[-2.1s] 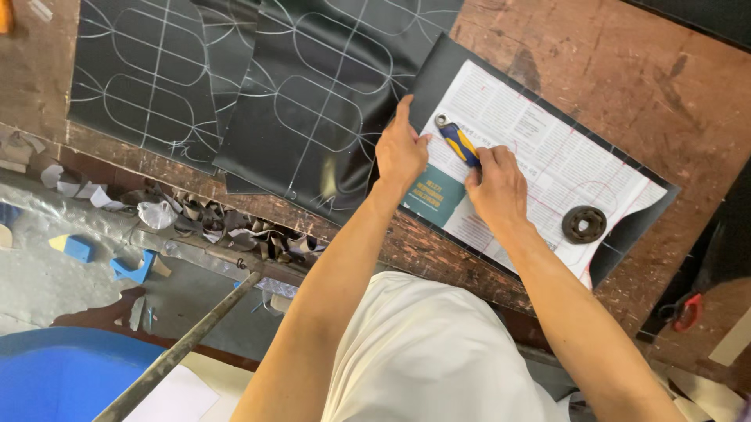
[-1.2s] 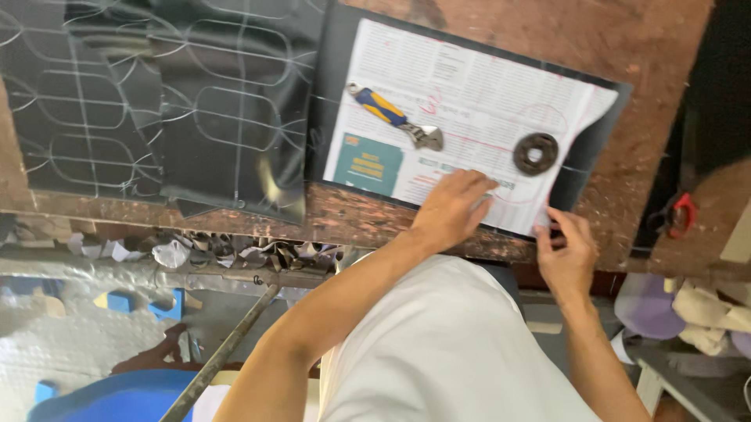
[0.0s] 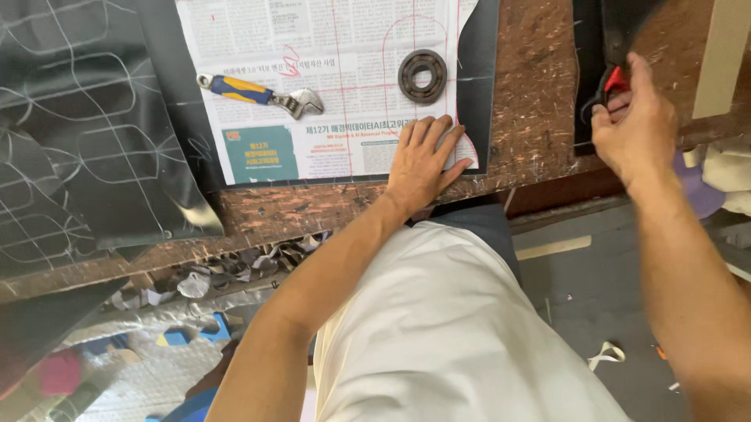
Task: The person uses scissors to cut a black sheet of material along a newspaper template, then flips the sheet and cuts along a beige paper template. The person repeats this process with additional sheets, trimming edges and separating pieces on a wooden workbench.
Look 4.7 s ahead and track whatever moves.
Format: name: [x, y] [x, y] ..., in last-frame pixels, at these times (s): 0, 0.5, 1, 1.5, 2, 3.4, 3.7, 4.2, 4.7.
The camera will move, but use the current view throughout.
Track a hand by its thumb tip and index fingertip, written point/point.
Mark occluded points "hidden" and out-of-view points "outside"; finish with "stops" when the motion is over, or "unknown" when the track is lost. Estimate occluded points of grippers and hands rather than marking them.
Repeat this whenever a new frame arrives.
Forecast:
scissors with red and black handles: [614, 59] [563, 153] [487, 234] [488, 223] [487, 222] [495, 226] stops
right hand: [598, 113]/[632, 59] [525, 223]/[534, 179] [467, 280]/[473, 264] [462, 266]/[473, 246] [464, 262]/[476, 245] [477, 266]/[487, 251] [479, 264]/[489, 251] [482, 264]/[490, 249] [485, 261]/[494, 246]

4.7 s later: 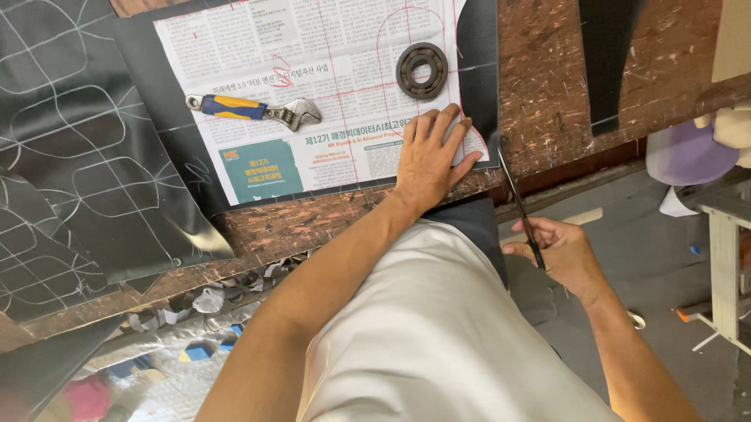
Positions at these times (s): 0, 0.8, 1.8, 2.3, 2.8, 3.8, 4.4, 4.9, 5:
scissors with red and black handles: [520, 206] [523, 198] [525, 191] [527, 186] [526, 180] [525, 175] [520, 174] [510, 178] [507, 177]
left hand: [476, 156]/[468, 121] [477, 156]/[460, 124] [472, 157]/[459, 125] [471, 158]/[457, 125] [471, 157]/[458, 127] [468, 154]/[457, 126] [461, 151]/[458, 127] stops
right hand: [508, 247]/[514, 231] [516, 246]/[520, 225] [521, 238]/[524, 216] [526, 231]/[527, 208] [528, 228]/[527, 203] [528, 223]/[526, 200] [522, 221]/[521, 199] [510, 222]/[507, 202] [506, 222]/[504, 203]

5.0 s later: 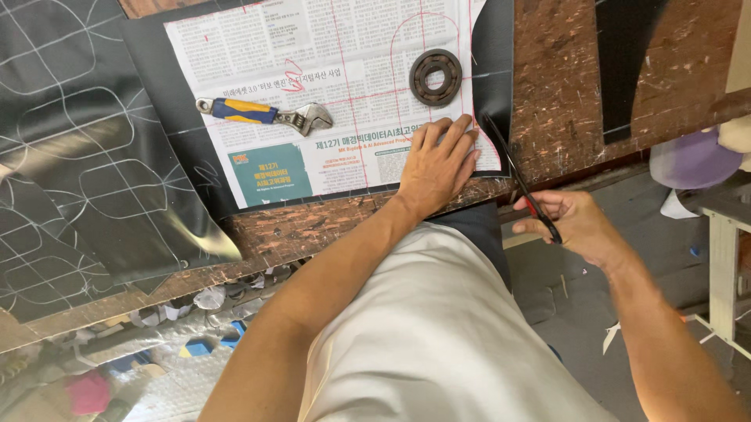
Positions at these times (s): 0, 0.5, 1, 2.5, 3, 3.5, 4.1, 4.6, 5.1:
scissors with red and black handles: [520, 183] [508, 183] [505, 184] [494, 164] [492, 159] [490, 158] [490, 157] [488, 156] [560, 150]
right hand: [518, 229]/[516, 209] [497, 229]/[497, 211] [487, 230]/[492, 212] [474, 213]/[480, 197] [471, 207]/[478, 191] [470, 207]/[476, 190] [469, 204]/[474, 188] [469, 204]/[474, 189] [538, 191]/[547, 176]

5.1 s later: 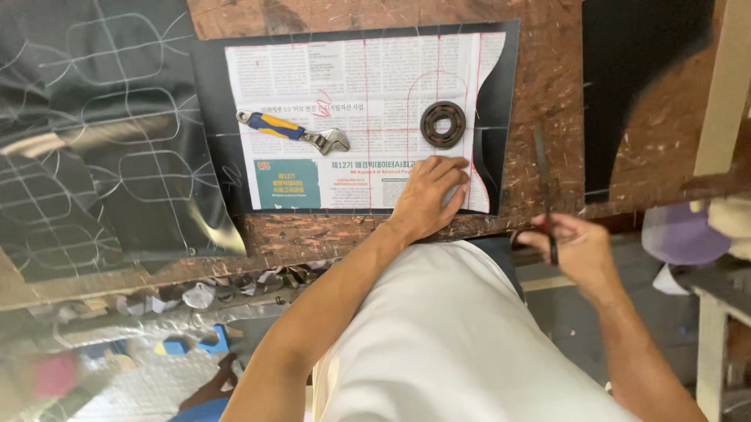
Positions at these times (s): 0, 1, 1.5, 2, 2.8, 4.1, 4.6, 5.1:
adjustable wrench with blue and yellow handle: [293, 130] [308, 113] outside outside stops
round metal ball bearing: [442, 124] [439, 118] outside outside stops
scissors with red and black handles: [547, 205] [633, 119] stops
newspaper template with red lines: [359, 125] [359, 125] [359, 125] [356, 127] outside hidden hidden hidden
black marked sheet with beige backing: [357, 125] [357, 125] [357, 125] [357, 125] [357, 125] [380, 131] [375, 137] [385, 137]
left hand: [461, 191]/[465, 181] [315, 101]/[252, 107] outside [378, 133]/[368, 116] [357, 220]/[351, 186] [282, 216]/[287, 197] [253, 141]/[242, 135] [253, 146]/[233, 134]
right hand: [524, 238]/[534, 226] [443, 161]/[415, 114] outside [458, 89]/[481, 26] outside [502, 205]/[469, 185] [489, 103]/[496, 62] [461, 136]/[478, 92]

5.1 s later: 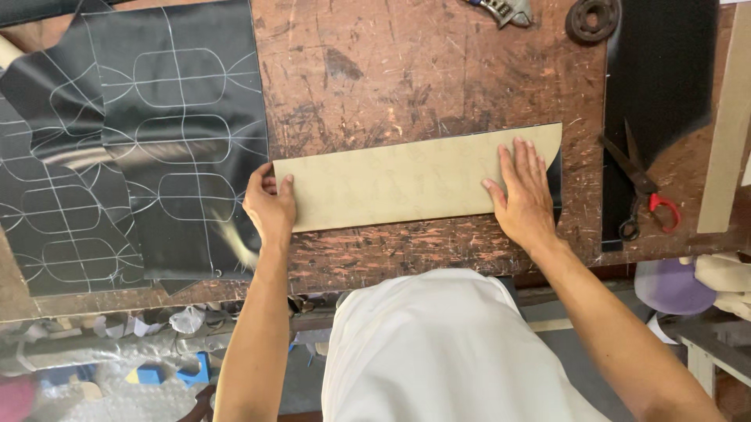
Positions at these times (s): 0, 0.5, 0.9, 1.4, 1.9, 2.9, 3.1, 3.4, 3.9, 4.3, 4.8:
left hand: [289, 176]/[271, 164] [285, 178]/[273, 167] [284, 178]/[273, 168] [284, 176]/[271, 166] [305, 178]/[291, 156] [530, 178]/[539, 142] [528, 191]/[537, 143] [526, 194]/[535, 142] [514, 194]/[533, 147] [525, 189]/[536, 143] [525, 189]/[542, 145]
right hand: [486, 183]/[504, 146] [485, 183]/[503, 145] [486, 183]/[504, 143] [484, 184]/[504, 143] [482, 184]/[503, 144] [456, 235]/[473, 205] [469, 247]/[485, 216] [509, 235]/[518, 213] [523, 187]/[528, 170] [539, 163]/[540, 157] [629, 212]/[639, 200]

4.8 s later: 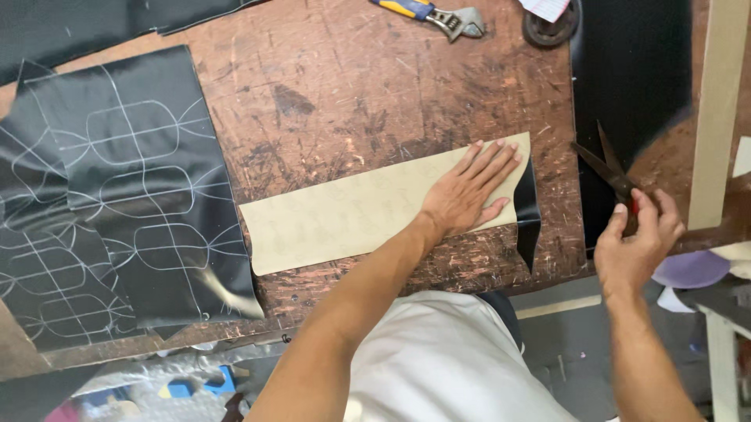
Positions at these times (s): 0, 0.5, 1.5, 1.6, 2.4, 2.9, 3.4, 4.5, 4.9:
scissors with red and black handles: [623, 185] [629, 191] [633, 191] [625, 197] [495, 271] [494, 275] stops
left hand: [506, 201]/[518, 153] [501, 200]/[510, 153] [498, 200]/[507, 154] [500, 200]/[508, 154] [508, 223]/[512, 151] stops
right hand: [619, 212]/[629, 199] [610, 226]/[628, 210] [613, 237]/[636, 196] [606, 242]/[633, 198] [455, 298]/[469, 293] [456, 299]/[468, 299] [456, 309]/[463, 303] stops

